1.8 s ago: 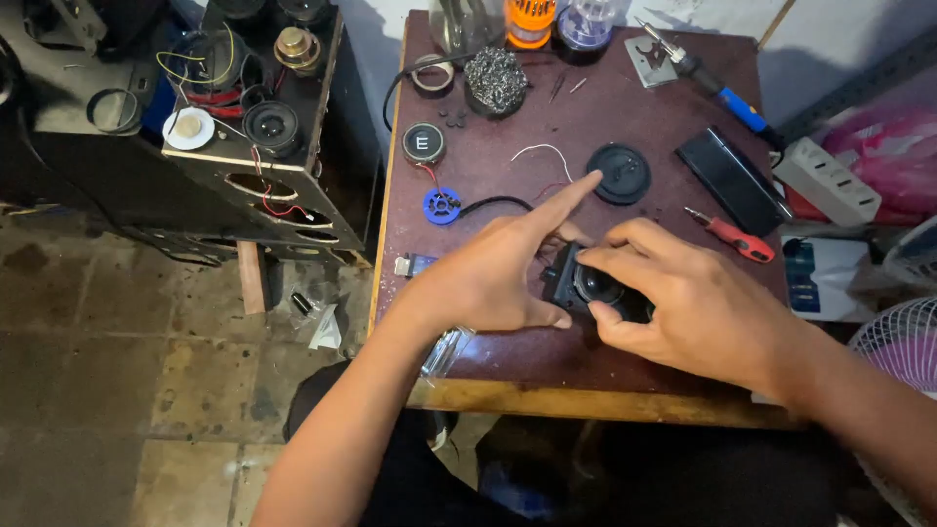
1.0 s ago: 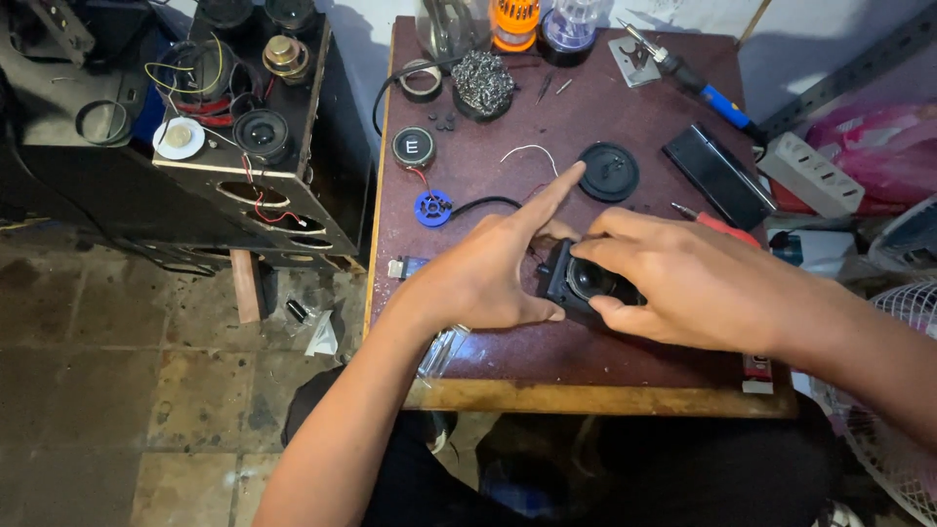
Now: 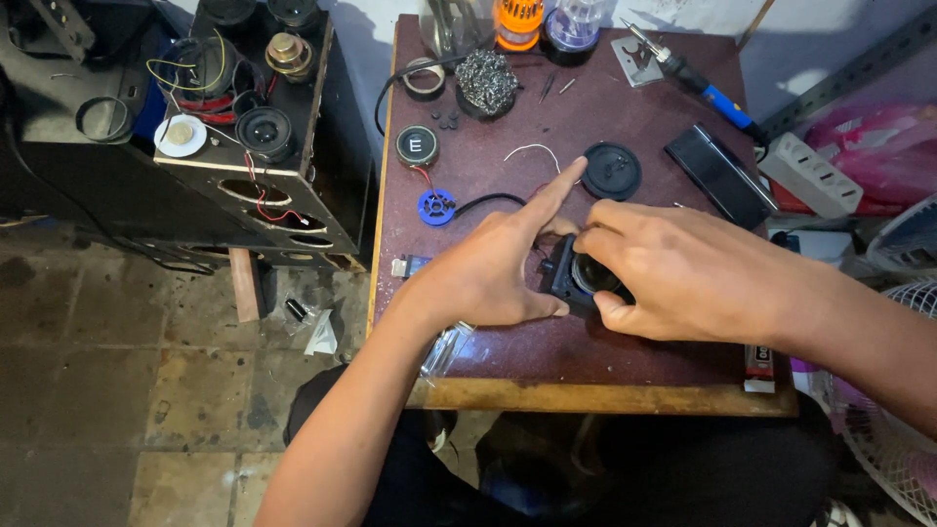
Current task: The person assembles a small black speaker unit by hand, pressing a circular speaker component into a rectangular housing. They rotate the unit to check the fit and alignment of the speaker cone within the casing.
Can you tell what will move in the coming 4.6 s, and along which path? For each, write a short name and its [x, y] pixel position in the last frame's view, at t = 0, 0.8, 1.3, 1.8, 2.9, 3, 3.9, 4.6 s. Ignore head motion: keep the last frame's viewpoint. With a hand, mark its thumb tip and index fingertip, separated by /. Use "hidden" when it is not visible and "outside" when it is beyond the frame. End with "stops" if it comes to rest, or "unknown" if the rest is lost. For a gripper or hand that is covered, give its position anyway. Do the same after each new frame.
black rectangular speaker unit: [589, 283] [587, 282] [589, 286] [620, 294] [629, 295] [629, 295] [630, 290] [626, 308]
left hand: [562, 315]/[587, 154] [573, 319]/[589, 152] [566, 318]/[588, 154] [567, 318]/[588, 152] [574, 318]/[596, 156] [573, 320]/[594, 156] [584, 338]/[613, 194] [606, 211]/[656, 253]
right hand: [599, 301]/[598, 266] [602, 303]/[604, 280] [601, 303]/[583, 269] [616, 284]/[588, 248] [621, 279]/[603, 259] [619, 280]/[602, 259] [624, 337]/[625, 253] [682, 309]/[608, 267]

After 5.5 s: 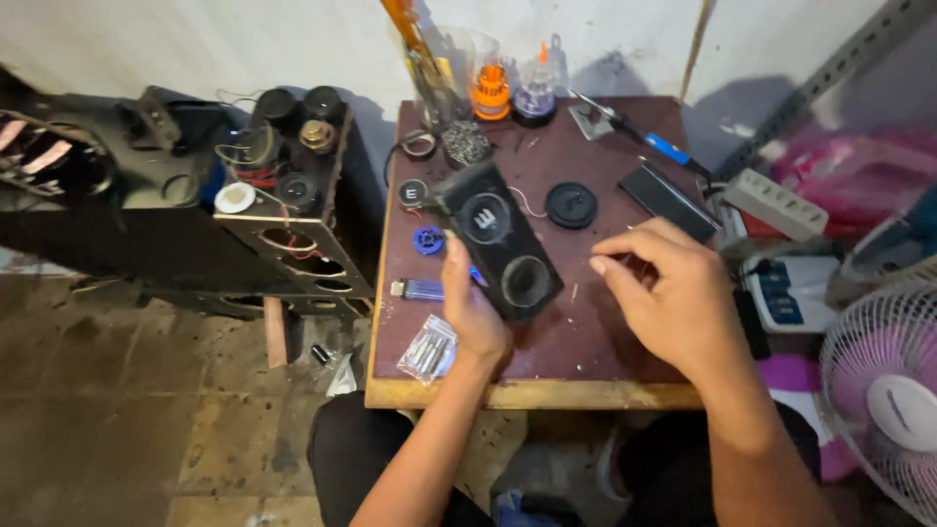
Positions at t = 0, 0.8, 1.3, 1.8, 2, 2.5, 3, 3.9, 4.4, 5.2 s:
black rectangular speaker unit: [498, 242] [465, 252] [477, 247] stops
left hand: [457, 260]/[453, 233] [420, 252]/[461, 211] [444, 266]/[459, 241] [449, 264]/[452, 229] [452, 262]/[451, 216] [459, 260]/[470, 218] [458, 261]/[471, 219] [461, 262]/[474, 221] [455, 260]/[473, 221] [464, 262]/[474, 224]
right hand: [601, 258]/[597, 255] [611, 232]/[611, 230] [496, 310]/[515, 251] [504, 304]/[522, 262] [511, 304]/[524, 263] [515, 304]/[529, 266] [512, 301]/[524, 263] [510, 302]/[521, 265] [504, 309]/[506, 266] [512, 296]/[513, 264]

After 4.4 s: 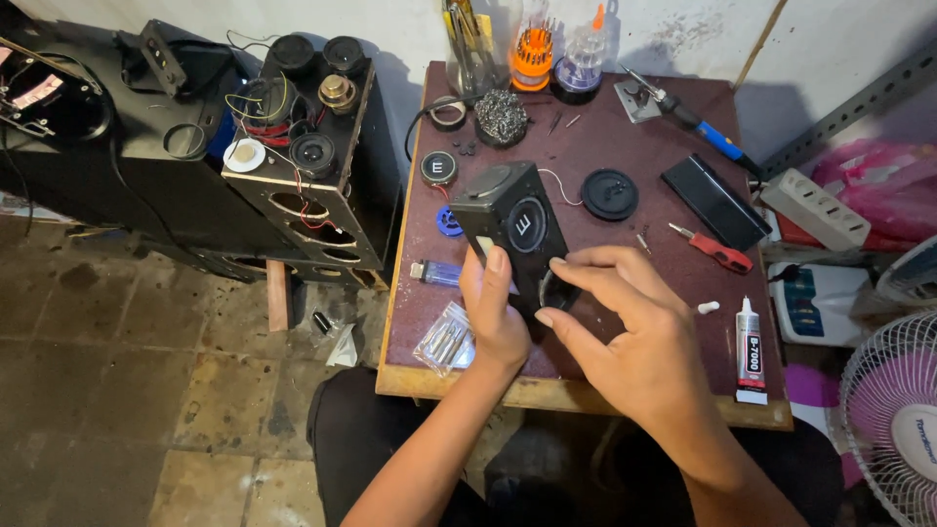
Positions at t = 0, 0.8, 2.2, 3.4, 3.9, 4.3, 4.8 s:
left hand: [497, 251]/[517, 207] [506, 255]/[517, 211] [502, 242]/[501, 186] stops
right hand: [544, 309]/[554, 263] [555, 297]/[561, 262] [551, 307]/[574, 255] [553, 304]/[575, 259] [552, 301]/[577, 261] [552, 301]/[571, 254] [559, 299]/[566, 257]

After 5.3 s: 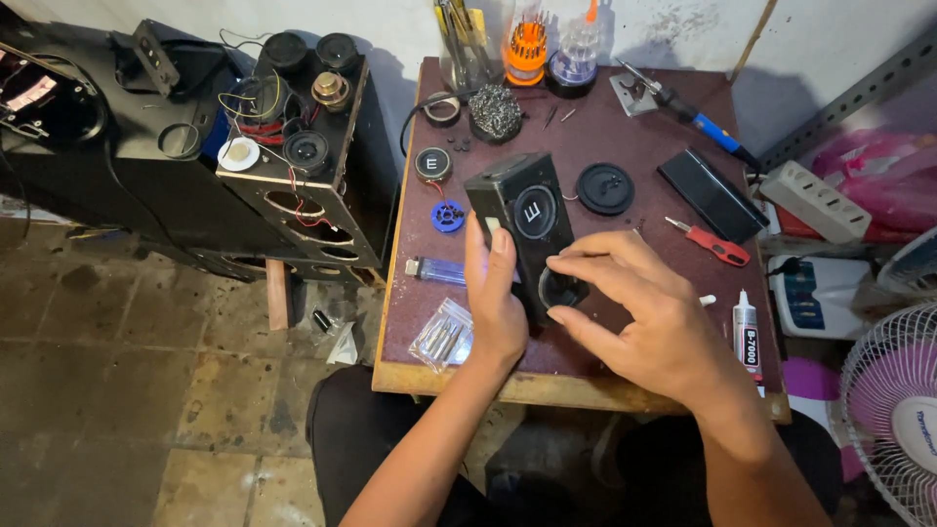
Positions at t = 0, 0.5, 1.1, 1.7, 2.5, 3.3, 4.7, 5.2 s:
black rectangular speaker unit: [527, 234] [527, 234] [525, 234] [525, 233] [524, 234] [535, 241] [589, 219] [590, 222]
left hand: [499, 229]/[506, 186] [499, 230]/[511, 185] [499, 231]/[497, 185] [503, 231]/[496, 182] [503, 232]/[498, 183] [489, 225]/[509, 183] [554, 254]/[544, 188] [574, 263]/[548, 191]
right hand: [557, 308]/[552, 261] [558, 308]/[557, 252] [555, 305]/[558, 255] [552, 297]/[567, 253] [551, 294]/[568, 252] [602, 258]/[598, 239] [616, 251]/[622, 200] [606, 254]/[621, 204]

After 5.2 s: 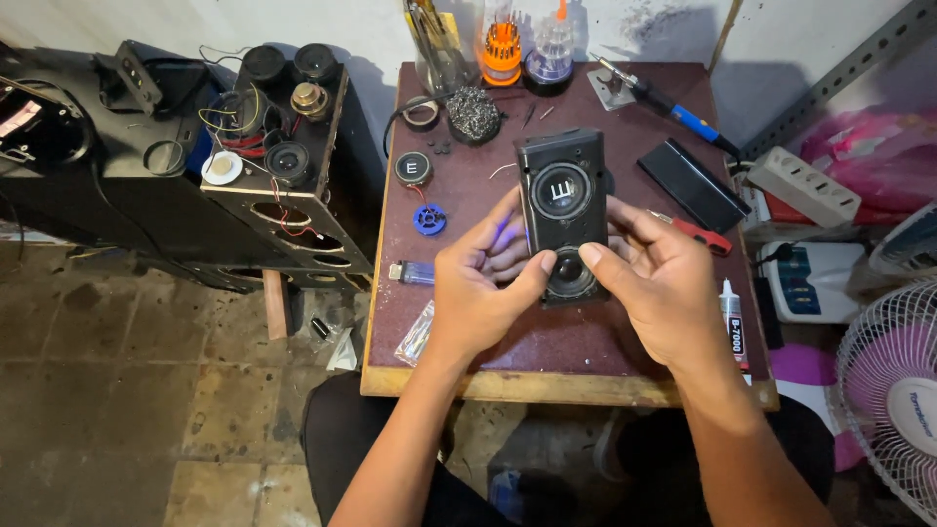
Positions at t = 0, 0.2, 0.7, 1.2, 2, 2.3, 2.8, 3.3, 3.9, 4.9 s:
black rectangular speaker unit: [564, 218] [563, 218] [567, 213] [563, 214] [558, 213] [562, 208] [513, 239] [518, 241] [518, 242] [526, 252]
left hand: [549, 259]/[521, 189] [550, 256]/[522, 185] [545, 273]/[520, 189] [542, 270]/[518, 186] [542, 268]/[515, 183] [544, 264]/[518, 181] [459, 217]/[533, 185] [502, 228]/[509, 188] [499, 225]/[504, 186] [476, 219]/[563, 205]
right hand: [581, 250]/[595, 198] [589, 249]/[600, 198] [593, 244]/[603, 194] [590, 246]/[600, 194] [593, 253]/[599, 193] [602, 247]/[602, 193] [559, 271]/[559, 224] [538, 292]/[556, 264] [540, 290]/[558, 263] [588, 263]/[580, 250]

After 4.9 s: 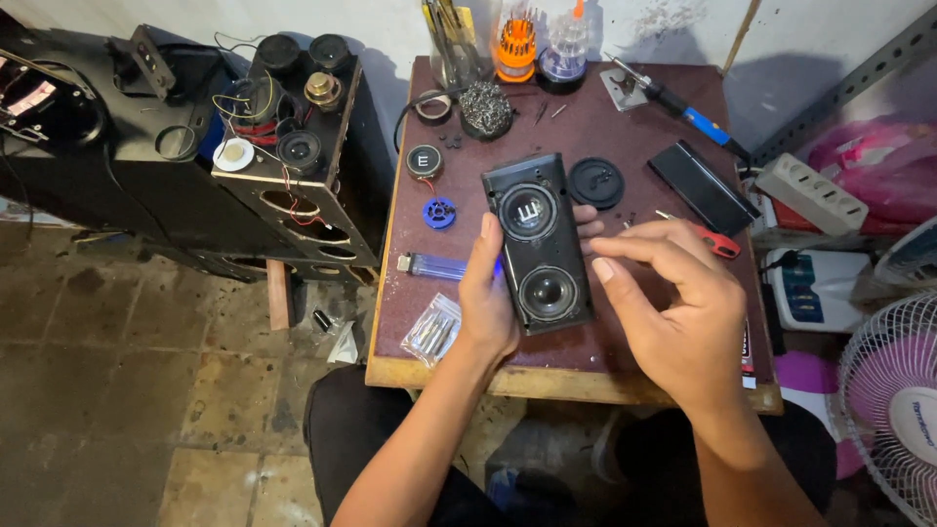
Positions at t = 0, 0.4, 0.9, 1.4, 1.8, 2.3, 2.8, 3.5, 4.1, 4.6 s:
left hand: [488, 211]/[575, 200] [492, 210]/[582, 202] [496, 212]/[584, 205] [516, 216]/[559, 208] [519, 222]/[543, 209] [508, 218]/[531, 195] [505, 213]/[546, 196] [506, 211]/[555, 205] [508, 207]/[560, 206] [522, 209]/[561, 210]
right hand: [600, 258]/[593, 244] [586, 270]/[581, 258] [587, 273]/[585, 261] [564, 309]/[579, 267] [557, 303]/[582, 266] [556, 292]/[570, 260] [574, 277]/[559, 259] [566, 282]/[553, 261] [565, 281]/[552, 263] [568, 282]/[551, 269]

